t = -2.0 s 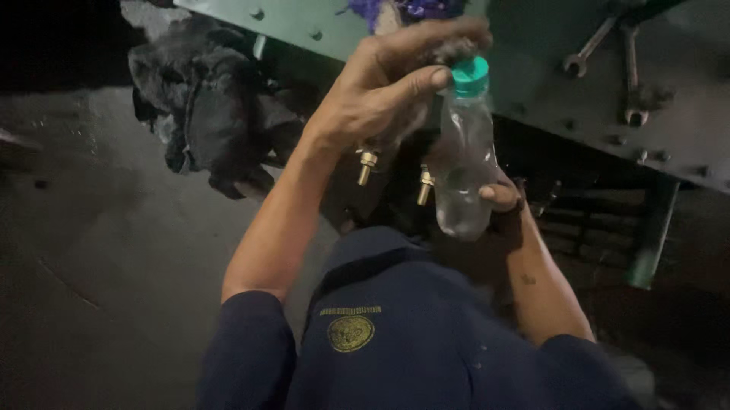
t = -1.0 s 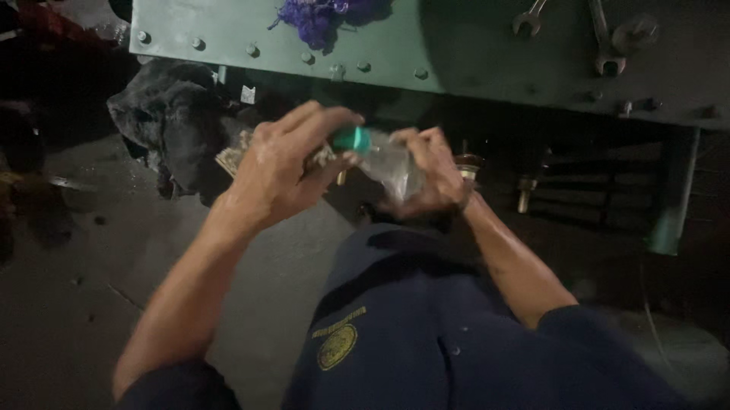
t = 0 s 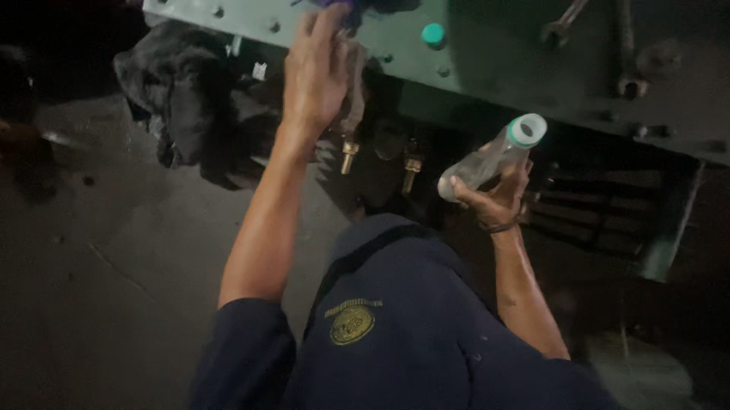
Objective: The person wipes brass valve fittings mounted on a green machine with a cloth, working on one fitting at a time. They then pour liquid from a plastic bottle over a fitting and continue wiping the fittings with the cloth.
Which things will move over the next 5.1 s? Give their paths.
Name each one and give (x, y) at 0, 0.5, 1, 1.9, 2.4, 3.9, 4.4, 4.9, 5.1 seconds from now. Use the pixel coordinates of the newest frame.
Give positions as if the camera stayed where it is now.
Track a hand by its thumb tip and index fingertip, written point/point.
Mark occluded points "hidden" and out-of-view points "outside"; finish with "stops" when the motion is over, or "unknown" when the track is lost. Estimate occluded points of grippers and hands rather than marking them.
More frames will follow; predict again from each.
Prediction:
clear plastic bottle: (488, 163) (404, 121) (318, 102) (379, 109) (371, 105) (449, 58) (467, 62) (386, 144) (361, 168)
dirty beige wiping cloth: (349, 85) (222, 140) (145, 172) (246, 128) (256, 153) (319, 122) (336, 125) (288, 149) (267, 170)
left hand: (347, 43)/(346, 9) (184, 131)/(171, 104) (72, 115)/(18, 105) (214, 102)/(203, 85) (242, 95)/(238, 74) (270, 112)/(286, 66) (286, 112)/(306, 66) (300, 132)/(281, 97) (290, 152)/(285, 129)
right hand: (452, 181)/(489, 150) (380, 156)/(403, 103) (329, 157)/(318, 76) (384, 158)/(383, 82) (384, 160)/(381, 77) (449, 109)/(461, 18) (459, 110)/(471, 22) (371, 183)/(362, 113) (349, 209)/(351, 153)

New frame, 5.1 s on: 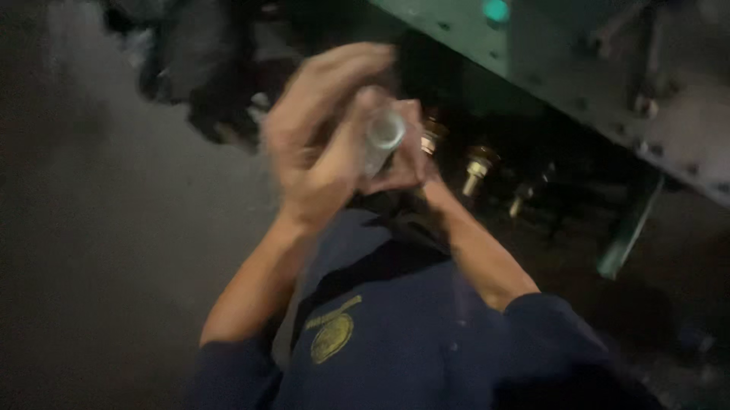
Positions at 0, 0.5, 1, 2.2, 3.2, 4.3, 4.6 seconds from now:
clear plastic bottle: (382, 139) (565, 249) (580, 261) (563, 214) (494, 183) (480, 209) (494, 146)
teal bottle cap: (495, 11) hidden hidden hidden (566, 162) (486, 101) (468, 87)
dirty beige wiping cloth: (342, 120) (539, 188) (501, 175) hidden hidden (536, 210) (523, 196)
left hand: (373, 103)/(380, 75) (524, 181)/(539, 167) (500, 178)/(504, 171) (458, 18)/outside (603, 171)/(612, 150) (610, 189)/(583, 163) (527, 127)/(513, 80)
right hand: (361, 181)/(377, 121) (528, 255)/(576, 226) (560, 273)/(598, 240) (549, 240)/(580, 200) (531, 229)/(562, 188) (532, 250)/(497, 201) (529, 189)/(524, 121)

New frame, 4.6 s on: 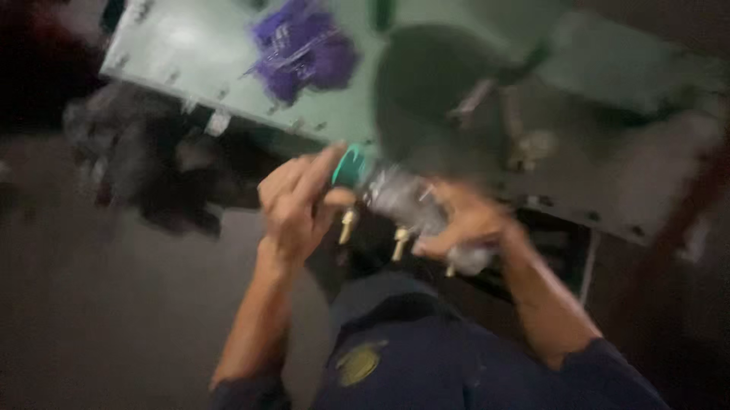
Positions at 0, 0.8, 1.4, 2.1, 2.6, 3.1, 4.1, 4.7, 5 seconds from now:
clear plastic bottle: (413, 207) hidden hidden hidden (309, 66) (309, 66) hidden hidden hidden
teal bottle cap: (348, 166) hidden hidden hidden hidden (239, 23) hidden hidden hidden
dirty beige wiping cloth: (379, 251) (416, 230) (450, 233) (460, 244) (444, 257) (420, 243) (433, 239) (445, 244) (448, 228)
left hand: (349, 197)/(337, 163) (408, 247)/(409, 241) (452, 225)/(427, 210) (453, 232)/(436, 230) (459, 233)/(438, 223) (442, 232)/(418, 222) (459, 231)/(430, 229) (454, 236)/(446, 241) (449, 225)/(427, 213)
right hand: (424, 243)/(412, 185) (513, 198)/(537, 196) (502, 318)/(512, 312) (476, 257)/(490, 245) (461, 277)/(473, 253) (478, 301)/(483, 287) (710, 324)/(717, 311) (630, 214)/(654, 204) (635, 212)/(664, 198)

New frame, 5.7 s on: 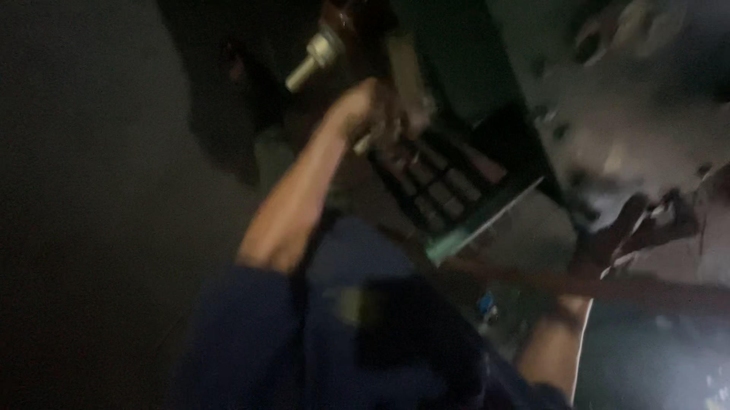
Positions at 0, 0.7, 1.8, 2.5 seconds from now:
dirty beige wiping cloth: (399, 120) (397, 89) (383, 115) (401, 97)
left hand: (430, 114)/(418, 83) (402, 112)/(410, 83) (381, 82)/(364, 49) (415, 108)/(404, 84)
right hand: (589, 215)/(642, 220) (615, 183)/(681, 190) (585, 190)/(631, 197) (606, 187)/(637, 191)

